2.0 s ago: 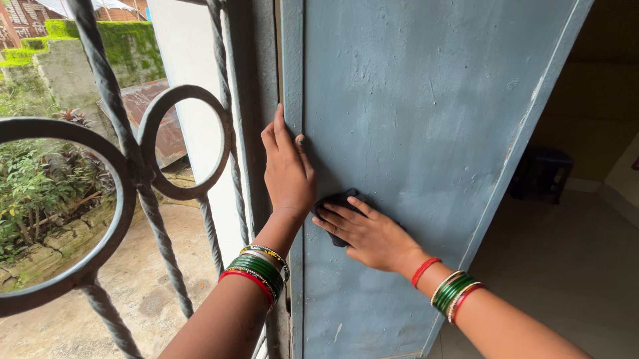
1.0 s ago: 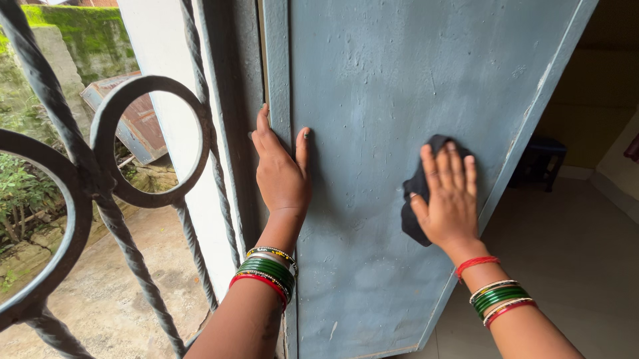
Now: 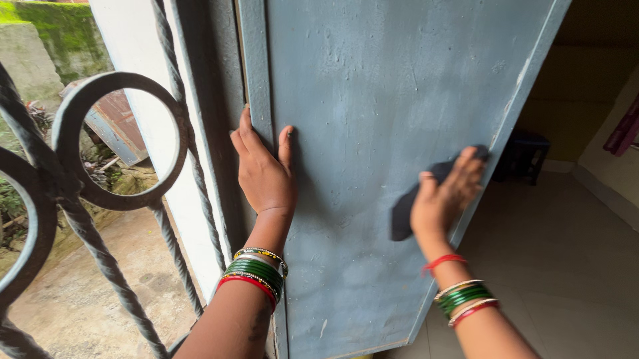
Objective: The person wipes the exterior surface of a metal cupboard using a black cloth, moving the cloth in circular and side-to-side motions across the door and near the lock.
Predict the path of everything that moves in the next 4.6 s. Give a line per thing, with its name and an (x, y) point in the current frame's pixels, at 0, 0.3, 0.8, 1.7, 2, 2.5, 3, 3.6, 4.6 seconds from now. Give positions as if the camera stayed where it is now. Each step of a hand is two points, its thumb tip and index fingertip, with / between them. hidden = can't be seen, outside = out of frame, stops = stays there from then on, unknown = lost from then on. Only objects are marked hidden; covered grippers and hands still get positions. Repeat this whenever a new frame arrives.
black cloth: (431, 194) (372, 194) (432, 210) (385, 187) (438, 230) (460, 185) (443, 176) (463, 199) (421, 204)
left hand: (290, 128)/(244, 110) (330, 139)/(351, 98) (374, 135)/(391, 94) (377, 133)/(394, 93) (377, 135)/(394, 94) (375, 134)/(393, 92) (374, 136)/(393, 93) (372, 142)/(393, 96) (372, 141)/(394, 96)
right hand: (426, 170)/(476, 147) (345, 195)/(371, 150) (433, 185)/(479, 170) (371, 184)/(408, 151) (437, 218)/(473, 196) (469, 181)/(504, 173) (414, 170)/(447, 158) (428, 184)/(440, 182) (402, 211)/(411, 191)

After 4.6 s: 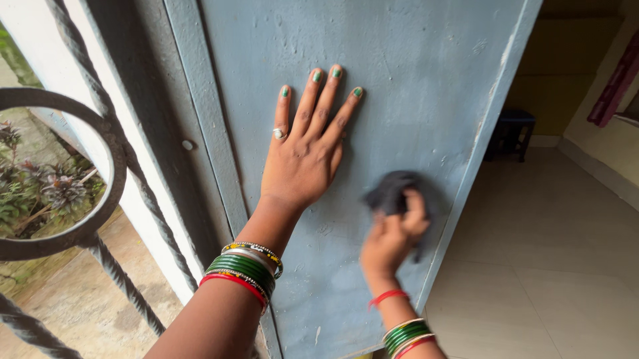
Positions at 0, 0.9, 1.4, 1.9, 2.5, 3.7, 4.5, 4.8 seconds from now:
black cloth: (399, 202) (433, 201) (436, 200) (459, 181) (481, 151) (509, 71) (540, 24) (493, 126)
left hand: (337, 140)/(356, 88) (336, 143)/(357, 87) (336, 142)/(357, 88) (331, 144)/(355, 90) (336, 146)/(357, 90) (338, 146)/(357, 89) (344, 139)/(355, 93) (404, 40)/outside
right hand: (380, 212)/(388, 190) (412, 193)/(417, 193) (421, 198)/(422, 203) (428, 178)/(445, 166) (436, 155)/(450, 145) (458, 70)/(489, 42) (475, 35)/outside (449, 143)/(474, 114)

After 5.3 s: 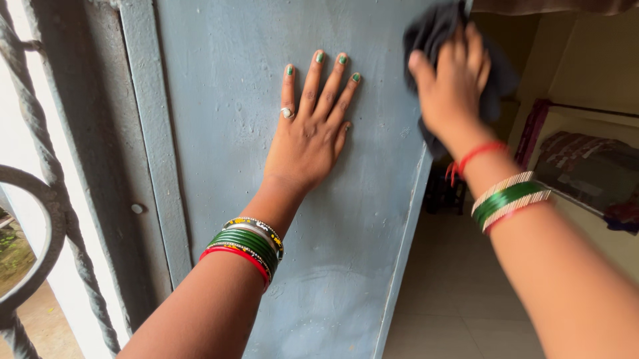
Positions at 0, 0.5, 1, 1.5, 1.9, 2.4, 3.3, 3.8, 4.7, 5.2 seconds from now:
black cloth: (454, 65) (441, 67) (411, 231) (434, 155) (424, 204) (409, 253) (438, 134) (430, 293) (414, 308) (404, 333)
left hand: (348, 123)/(355, 72) (347, 131)/(355, 81) (362, 184)/(370, 139) (363, 186)/(371, 143) (362, 184)/(371, 140) (361, 185)/(370, 141) (361, 185)/(370, 140) (360, 184)/(369, 141) (415, 260)/(398, 230) (375, 303)/(379, 289)
right hand: (412, 58)/(447, 25) (419, 77)/(454, 53) (397, 233)/(416, 229) (420, 155)/(438, 146) (416, 200)/(429, 187) (404, 233)/(416, 222) (443, 105)/(442, 104) (447, 262)/(433, 257) (453, 287)/(422, 263) (424, 309)/(417, 292)

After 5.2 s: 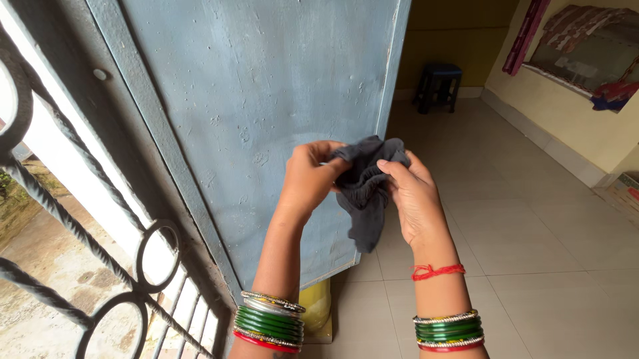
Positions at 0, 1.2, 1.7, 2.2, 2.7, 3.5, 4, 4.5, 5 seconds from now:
black cloth: (367, 184) (332, 176) (360, 204) (368, 199) (331, 209) outside outside outside outside
left hand: (342, 162)/(347, 153) (324, 169)/(333, 135) (323, 148)/(300, 142) (334, 191)/(346, 179) (315, 173)/(336, 164) outside outside outside outside
right hand: (384, 162)/(380, 151) (345, 182)/(362, 120) (369, 151)/(358, 148) (397, 163)/(410, 183) (331, 198)/(324, 173) (102, 103)/(58, 10) outside outside outside

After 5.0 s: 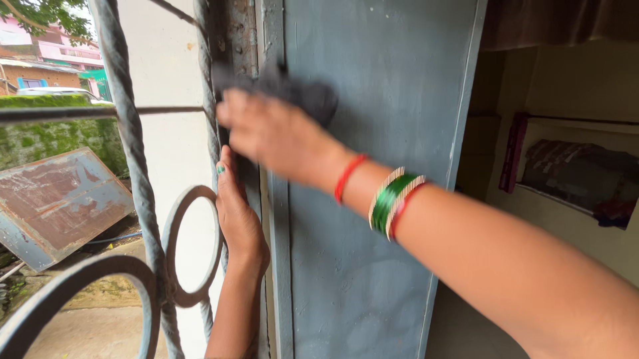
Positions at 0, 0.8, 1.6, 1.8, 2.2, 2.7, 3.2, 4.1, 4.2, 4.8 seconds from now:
black cloth: (285, 98) (273, 50) (289, 77) (285, 125) (286, 42) (276, 49) (302, 151) (290, 118) (307, 174) (306, 197)
left hand: (220, 170)/(227, 148) (258, 184)/(205, 140) (243, 124)/(204, 115) (232, 119)/(222, 118) (226, 123)/(220, 126) (225, 124)/(220, 127) (231, 122)/(221, 122) (238, 131)/(211, 112) (254, 139)/(217, 119) (256, 147)/(214, 120)
right hand: (247, 139)/(235, 128) (243, 86)/(226, 46) (247, 107)/(229, 74) (253, 164)/(238, 143) (242, 45)/(222, 30) (245, 54)/(219, 29) (257, 167)/(250, 158) (247, 134)/(233, 119) (252, 184)/(242, 170) (251, 206)/(241, 186)

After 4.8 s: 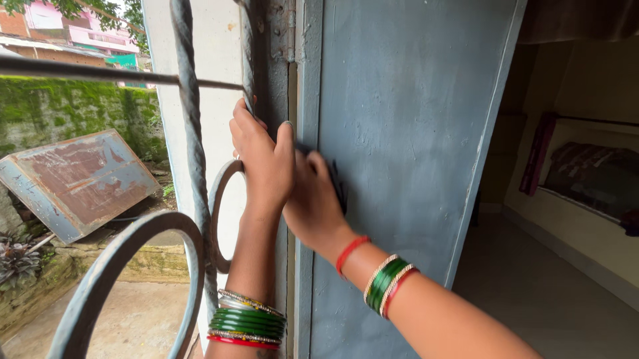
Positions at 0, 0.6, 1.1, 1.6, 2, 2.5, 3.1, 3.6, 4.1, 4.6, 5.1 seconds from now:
black cloth: (329, 179) (332, 164) (337, 196) (321, 184) (310, 195) (333, 224) (317, 217) (308, 177) (305, 239) (294, 266) (305, 216)
left hand: (283, 128)/(245, 101) (285, 109)/(248, 97) (304, 147)/(253, 107) (272, 209)/(244, 175) (266, 172)/(257, 160) (268, 171)/(252, 181) (268, 164)/(253, 180) (268, 165)/(251, 182) stops
right hand: (277, 185)/(268, 166) (283, 172)/(276, 153) (286, 194)/(279, 175) (277, 205)/(268, 194) (285, 221)/(275, 200) (280, 229)/(274, 210) (267, 230)/(257, 214) (288, 204)/(270, 184) (285, 265)/(270, 260) (282, 300)/(278, 292) (279, 245)/(273, 221)

